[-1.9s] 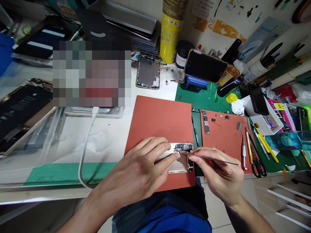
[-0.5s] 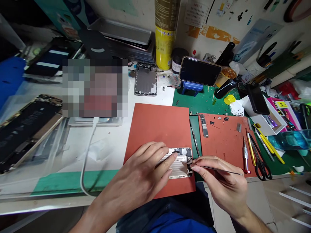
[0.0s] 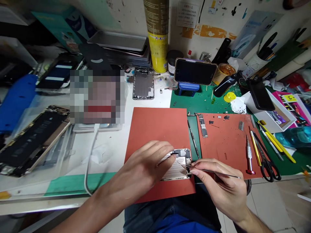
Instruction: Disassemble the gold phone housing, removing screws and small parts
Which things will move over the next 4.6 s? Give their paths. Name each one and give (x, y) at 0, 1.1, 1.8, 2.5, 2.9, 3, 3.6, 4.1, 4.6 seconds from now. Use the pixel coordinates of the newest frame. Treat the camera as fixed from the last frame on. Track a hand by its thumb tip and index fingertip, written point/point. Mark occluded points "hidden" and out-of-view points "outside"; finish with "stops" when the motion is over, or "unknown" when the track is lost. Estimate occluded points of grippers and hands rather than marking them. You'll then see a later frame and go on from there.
metal tweezers: (209, 171) (210, 170) (208, 167) (207, 166) (207, 164) (206, 164) (207, 165) (185, 143) (183, 147)
left hand: (173, 162)/(176, 162) (171, 165)/(177, 159) (163, 166)/(173, 160) (163, 161)/(172, 156) (163, 160)/(172, 158) (164, 161)/(172, 156) (166, 161)/(172, 156) (163, 163)/(173, 158) (161, 163)/(169, 160)
right hand: (196, 170)/(194, 170) (195, 168)/(193, 168) (195, 165)/(192, 165) (195, 166)/(191, 164) (194, 163)/(190, 163) (194, 162)/(190, 163) (193, 165)/(190, 163) (188, 150)/(184, 157) (183, 148)/(180, 155)

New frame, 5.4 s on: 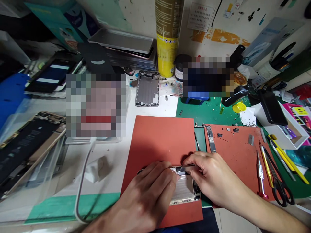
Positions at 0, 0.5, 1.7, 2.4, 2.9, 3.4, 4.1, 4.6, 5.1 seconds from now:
metal tweezers: (190, 168) (192, 169) (194, 168) (189, 175) (191, 175) (192, 176) (192, 175) (195, 170) (206, 211)
left hand: (168, 183)/(178, 179) (165, 188)/(179, 181) (173, 194)/(182, 182) (174, 202)/(178, 191) (173, 198)/(180, 188) (169, 194)/(179, 184) (170, 195)/(180, 188) (144, 210)/(163, 195) outside/(145, 223)
right hand: (192, 167)/(182, 170) (193, 165)/(185, 172) (194, 167)/(185, 170) (193, 171)/(181, 176) (195, 170)/(182, 176) (197, 173)/(182, 176) (196, 171)/(182, 174) (193, 166)/(184, 167) (198, 197)/(193, 170)

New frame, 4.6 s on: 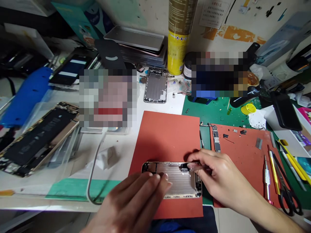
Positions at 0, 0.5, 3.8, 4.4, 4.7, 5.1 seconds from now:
gold phone housing: (172, 180) (172, 178) (167, 180) (168, 218) (168, 219) (167, 216)
metal tweezers: (198, 168) (207, 208) hidden outside outside outside
left hand: (147, 200)/(166, 188) outside/(147, 212) (157, 232)/(152, 202) outside/(174, 221) outside/(182, 225) (176, 232)/(182, 227)
right hand: (197, 164)/(187, 164) (200, 194)/(195, 168) (253, 225)/outside outside outside outside

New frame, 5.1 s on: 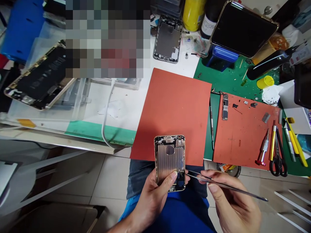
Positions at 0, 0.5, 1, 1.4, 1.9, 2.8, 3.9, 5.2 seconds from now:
metal tweezers: (226, 186) (221, 183) (226, 182) (212, 184) (200, 181) (220, 176) (214, 168) (207, 162)
left hand: (178, 172)/(183, 171) (177, 173)/(184, 174) (179, 176)/(182, 171) (177, 177)/(181, 169) (178, 177)/(178, 169) (177, 176)/(180, 172) (179, 176)/(180, 172) (184, 177)/(182, 172)
right hand: (210, 186)/(213, 181) (205, 185)/(207, 179) (216, 182)/(204, 185) (198, 182)/(195, 179) (192, 179)/(188, 175) (206, 177)/(207, 174) (202, 172)/(200, 171) (197, 167)/(195, 168)

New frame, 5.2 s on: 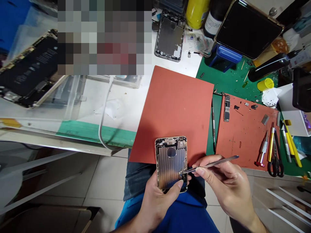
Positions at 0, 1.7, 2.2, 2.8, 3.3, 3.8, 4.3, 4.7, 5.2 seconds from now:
gold phone housing: (172, 164) (172, 163) (166, 163) (172, 168) (170, 159) (168, 156) (174, 157) (172, 153) (173, 150)
metal tweezers: (210, 165) (176, 178) (221, 177) (271, 140) (207, 176) (207, 176) (213, 174) (211, 172) (213, 171)
small metal phone part: (182, 174) hidden (203, 165) (238, 153) (261, 145) stops
left hand: (185, 180)/(183, 174) (184, 184)/(178, 170) (184, 184)/(173, 170) (194, 190)/(179, 173) (188, 182)/(180, 170) (186, 176)/(179, 166) (196, 181)/(186, 161) (192, 177)/(180, 158) (188, 174)/(179, 154)
right hand: (199, 170)/(199, 171) (182, 178)/(175, 179) (213, 165)/(204, 166) (261, 141)/(256, 140) (191, 176)/(187, 171) (191, 178)/(185, 176) (191, 174)/(183, 164) (189, 174)/(182, 159) (189, 170)/(183, 157)

